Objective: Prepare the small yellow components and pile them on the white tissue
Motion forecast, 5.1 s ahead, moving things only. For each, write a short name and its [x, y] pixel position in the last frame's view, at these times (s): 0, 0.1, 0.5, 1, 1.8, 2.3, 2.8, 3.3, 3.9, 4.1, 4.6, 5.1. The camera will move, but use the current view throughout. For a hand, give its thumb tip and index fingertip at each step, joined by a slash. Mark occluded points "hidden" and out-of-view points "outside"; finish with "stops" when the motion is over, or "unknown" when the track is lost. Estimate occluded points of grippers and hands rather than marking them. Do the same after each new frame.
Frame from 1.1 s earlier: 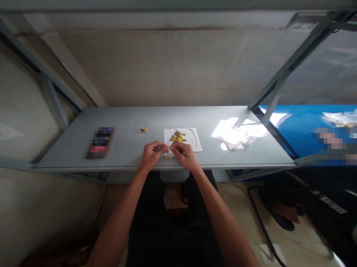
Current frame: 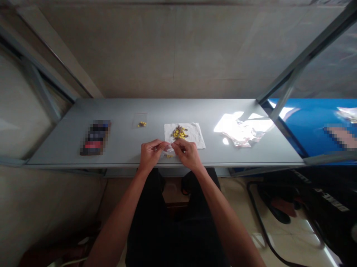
small clear zip bag: [168, 151] [169, 151] [165, 148] [154, 136] [140, 121] stops
small clear zip bag: hidden hidden hidden hidden hidden hidden [233, 137] [188, 146] [173, 155] [175, 158] [179, 163] [184, 169]
left hand: [168, 142]/[170, 146] [168, 141]/[170, 145] [162, 137]/[166, 141] [156, 129]/[153, 128] [149, 129]/[147, 121] [145, 128]/[146, 121] [178, 147]/[179, 140] [180, 154]/[178, 138] [181, 159]/[172, 144] [185, 164]/[176, 148] [183, 166]/[182, 152] [187, 175]/[194, 153]
right hand: [172, 144]/[175, 151] [173, 143]/[175, 151] [174, 142]/[172, 145] [183, 136]/[179, 136] [208, 135]/[203, 137] [238, 140]/[234, 136] [247, 128]/[245, 125] [200, 135]/[198, 134] [179, 160]/[177, 155] [180, 161]/[176, 158] [180, 160]/[178, 159] [183, 162]/[179, 163]

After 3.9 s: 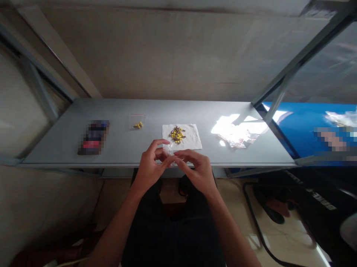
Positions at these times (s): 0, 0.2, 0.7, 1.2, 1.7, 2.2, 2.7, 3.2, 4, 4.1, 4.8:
small clear zip bag: [170, 154] [172, 158] [176, 163] [181, 168] [172, 154] [164, 146] stops
left hand: [178, 158]/[169, 144] [182, 163]/[174, 148] [180, 165]/[179, 152] [184, 174]/[191, 153] [180, 162]/[179, 144] [175, 153]/[171, 135] stops
right hand: [176, 160]/[174, 155] [177, 160]/[173, 157] [178, 160]/[175, 159] [180, 161]/[176, 163] [181, 150]/[178, 150] [186, 137]/[184, 136] [177, 141]/[174, 142] [182, 142]/[181, 141] [170, 145]/[166, 141] [178, 140]/[173, 138] [184, 138]/[180, 138]

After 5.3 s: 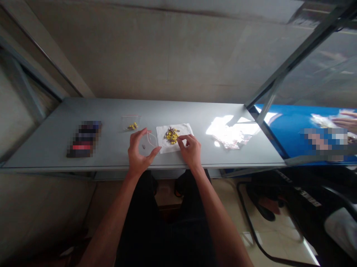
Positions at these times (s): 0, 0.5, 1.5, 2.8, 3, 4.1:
small clear zip bag: [148, 143] [157, 148] stops
left hand: [162, 147]/[149, 130] [168, 154]/[163, 137] stops
right hand: [180, 139]/[177, 140] [166, 142]/[162, 140] [173, 142]/[170, 143] [169, 146]/[167, 146] [165, 147]/[162, 146] [164, 145]/[162, 145]

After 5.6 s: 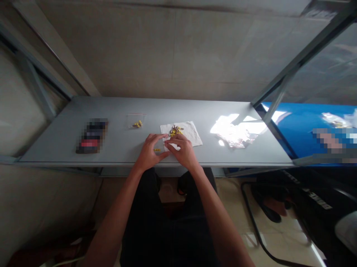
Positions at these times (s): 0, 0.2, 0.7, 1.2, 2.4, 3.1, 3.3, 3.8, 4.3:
small clear zip bag: [161, 147] [161, 146] [168, 149] [180, 155] [164, 161] [171, 163] [171, 166] [174, 172] [174, 154]
left hand: [172, 152]/[168, 136] [172, 151]/[167, 135] [169, 145]/[166, 140] [174, 151]/[173, 152] [156, 148]/[157, 154] [171, 157]/[169, 161] [170, 158]/[169, 162] [172, 164]/[172, 171] [173, 148]/[174, 153]
right hand: [167, 143]/[164, 143] [168, 142]/[166, 141] [174, 144]/[172, 146] [180, 148]/[178, 151] [168, 154]/[168, 158] [175, 160]/[176, 164] [175, 158]/[178, 165] [178, 165]/[181, 172] [177, 151]/[179, 157]

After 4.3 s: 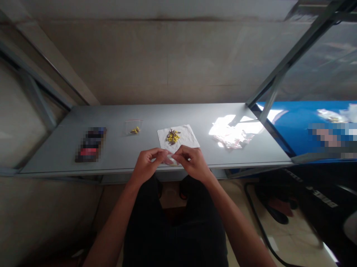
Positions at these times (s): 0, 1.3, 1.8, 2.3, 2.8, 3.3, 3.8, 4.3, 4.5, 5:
small clear zip bag: [170, 158] [132, 124] [134, 128] [131, 129] [127, 130] stops
small clear zip bag: hidden hidden hidden hidden [234, 133] [180, 164] [162, 146] [159, 149] stops
left hand: [169, 153]/[171, 157] [130, 124]/[125, 123] [141, 133]/[138, 124] [133, 135]/[133, 126] [139, 138]/[137, 128] [187, 174]/[184, 152] [170, 153]/[166, 135] [169, 155]/[166, 138] [167, 152]/[164, 137] [165, 151]/[163, 137]
right hand: [173, 155]/[176, 161] [200, 133]/[194, 137] [203, 138]/[197, 142] [229, 135]/[230, 126] [231, 130]/[226, 128] [182, 157]/[181, 146] [176, 144]/[171, 143] [165, 146]/[164, 145] [163, 145]/[162, 147] [168, 144]/[162, 142]

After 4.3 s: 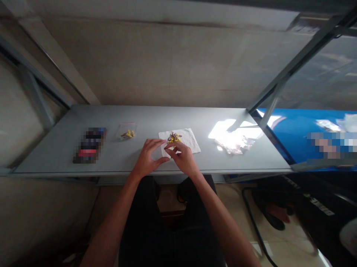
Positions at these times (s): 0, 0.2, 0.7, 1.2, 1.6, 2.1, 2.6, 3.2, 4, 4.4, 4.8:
small clear zip bag: [160, 152] [158, 151] [159, 152] [153, 146] [156, 149] [157, 151] [156, 151] [153, 147] [157, 151] stops
left hand: [171, 159]/[167, 141] [168, 156]/[165, 140] [167, 155]/[165, 140] [161, 149]/[158, 136] [167, 155]/[161, 138] [168, 157]/[163, 140] [167, 156]/[162, 139] [163, 154]/[155, 136] [168, 157]/[162, 139] stops
right hand: [167, 149]/[165, 149] [165, 149]/[163, 150] [170, 148]/[164, 146] [175, 145]/[174, 141] [175, 143]/[172, 142] [162, 146]/[163, 145] [163, 144]/[161, 147] [177, 146]/[177, 143] [174, 145]/[172, 145] [165, 146]/[163, 146] [169, 149]/[166, 147]

